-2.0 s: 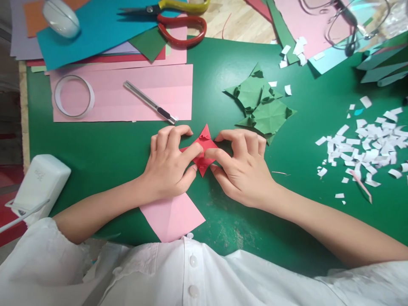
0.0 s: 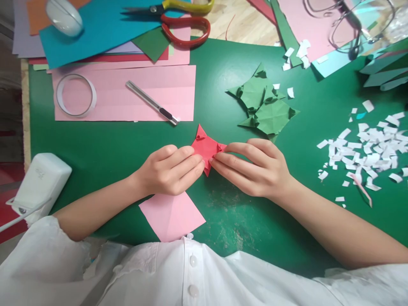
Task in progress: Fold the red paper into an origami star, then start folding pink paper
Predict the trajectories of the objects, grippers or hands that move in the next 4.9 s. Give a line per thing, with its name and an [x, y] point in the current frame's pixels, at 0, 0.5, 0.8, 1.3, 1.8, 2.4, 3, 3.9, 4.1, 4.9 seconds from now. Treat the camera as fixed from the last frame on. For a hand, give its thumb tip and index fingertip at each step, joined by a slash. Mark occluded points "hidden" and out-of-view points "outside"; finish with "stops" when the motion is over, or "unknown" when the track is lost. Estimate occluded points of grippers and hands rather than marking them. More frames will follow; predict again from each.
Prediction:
left hand: [200, 162]/[199, 167] [197, 162]/[202, 168] [202, 164]/[197, 171] [198, 158]/[197, 166] [198, 157]/[196, 165] [200, 160]/[197, 166] [198, 160]/[198, 165] [196, 161]/[199, 154] [195, 161]/[201, 152] [189, 155]/[194, 150]
right hand: [217, 157]/[216, 162] [211, 164]/[213, 169] [213, 162]/[214, 167] [213, 159]/[212, 163] [213, 161]/[211, 164] [212, 162]/[213, 168] [214, 161]/[212, 167] [213, 157]/[216, 147] [213, 158]/[216, 149] [218, 158]/[216, 144]

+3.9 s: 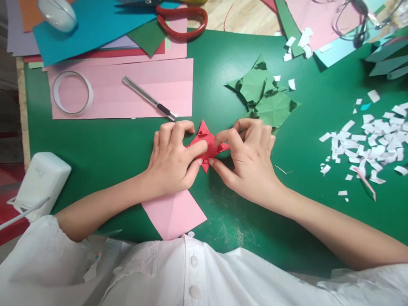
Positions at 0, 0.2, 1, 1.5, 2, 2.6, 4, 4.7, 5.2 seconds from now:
red origami star: [205, 146] [205, 146] [204, 148] [203, 135] [205, 126] stops
small pink paper square: [173, 212] [173, 212] [173, 212] [173, 212] [170, 211] [188, 190] [184, 178] [187, 174] [186, 174]
left hand: [195, 157]/[199, 151] [194, 157]/[200, 148] [188, 151]/[193, 146] [179, 143]/[183, 140] [174, 140]/[178, 144] [163, 130]/[165, 132] [165, 175]/[178, 172] [175, 186]/[185, 173] [179, 190]/[188, 170]
right hand: [213, 153]/[215, 142] [213, 154]/[215, 145] [217, 154]/[216, 140] [201, 157]/[201, 150] [170, 209]/[181, 174] [208, 193]/[210, 205] [191, 163]/[198, 171] [190, 159]/[199, 170] [193, 178]/[191, 177]

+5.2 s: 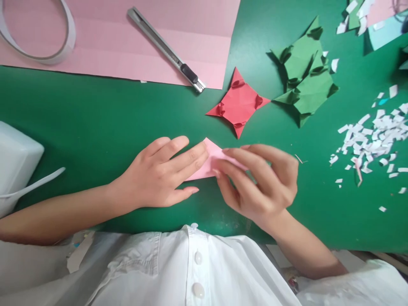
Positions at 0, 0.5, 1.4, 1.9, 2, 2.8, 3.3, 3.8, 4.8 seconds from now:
small pink paper square: [208, 162] [212, 162] [212, 161] [214, 162] [212, 160] [216, 168] [219, 156] [223, 154] [222, 152]
left hand: [195, 179]/[209, 157] [198, 192]/[203, 153] [191, 172]/[206, 151] [189, 177]/[208, 147] [190, 179]/[209, 141] [188, 192]/[209, 171] [187, 165]/[186, 166] [197, 186]/[215, 165] [197, 192]/[217, 160]
right hand: [217, 166]/[216, 165] [196, 202]/[195, 179] [218, 201]/[222, 176] [219, 174]/[240, 148] [214, 170]/[232, 141] [228, 177]/[229, 182] [236, 156]/[240, 168] [236, 148]/[242, 160] [238, 144]/[245, 147]

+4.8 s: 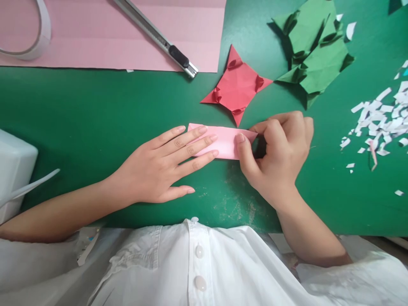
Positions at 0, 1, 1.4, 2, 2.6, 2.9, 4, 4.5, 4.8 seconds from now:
small pink paper square: [221, 142] [222, 141] [219, 143] [220, 143] [223, 150] [218, 168] [219, 167] [220, 152] [221, 148]
left hand: [196, 186]/[216, 151] [194, 176]/[210, 156] [186, 173]/[195, 158] [180, 158]/[186, 156] [184, 154]/[203, 154] [191, 158]/[194, 164] [193, 184]/[208, 164] [186, 167]/[182, 169] [197, 184]/[209, 168]
right hand: [238, 132]/[246, 135] [223, 167]/[216, 157] [239, 164]/[237, 161] [225, 158]/[251, 121] [234, 157]/[242, 161] [224, 176]/[222, 179] [219, 188]/[217, 186] [226, 154]/[234, 160] [225, 143]/[230, 152]

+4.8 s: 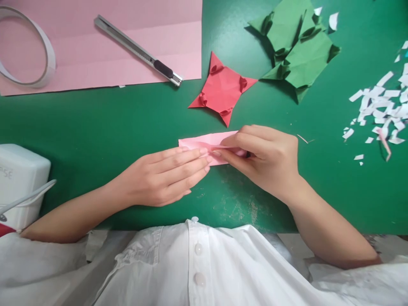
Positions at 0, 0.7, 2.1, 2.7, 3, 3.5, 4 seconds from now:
small pink paper square: [212, 149] [213, 148] [213, 147] [212, 149] [212, 148] [212, 147] [208, 161]
left hand: [191, 185]/[202, 169] [193, 187]/[209, 162] [195, 187]/[209, 160] [189, 188]/[193, 165] [175, 186]/[180, 168] [177, 167]/[180, 171] [187, 178]/[198, 161]
right hand: [215, 144]/[223, 152] [230, 132]/[236, 139] [216, 155]/[219, 162] [223, 171]/[230, 163] [223, 171]/[238, 164] [211, 159]/[229, 122] [235, 164]/[228, 171]

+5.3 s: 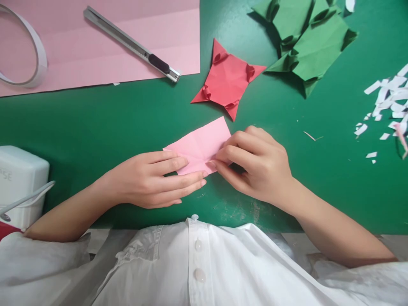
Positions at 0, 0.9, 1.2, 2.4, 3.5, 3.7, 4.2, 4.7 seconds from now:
small pink paper square: [200, 150] [200, 149] [201, 148] [202, 149] [206, 149] [213, 140] [215, 145] [220, 156]
left hand: [185, 195]/[202, 180] [189, 196]/[198, 175] [191, 199]/[205, 173] [183, 198]/[195, 178] [179, 182]/[182, 166] [186, 179]/[189, 161] [186, 180]/[196, 159] [182, 205]/[196, 179]
right hand: [211, 158]/[217, 161] [213, 154]/[225, 156] [223, 145]/[241, 153] [224, 147]/[241, 135] [232, 153]/[222, 145] [231, 153]/[227, 150] [239, 160]/[224, 156] [234, 153]/[241, 167]

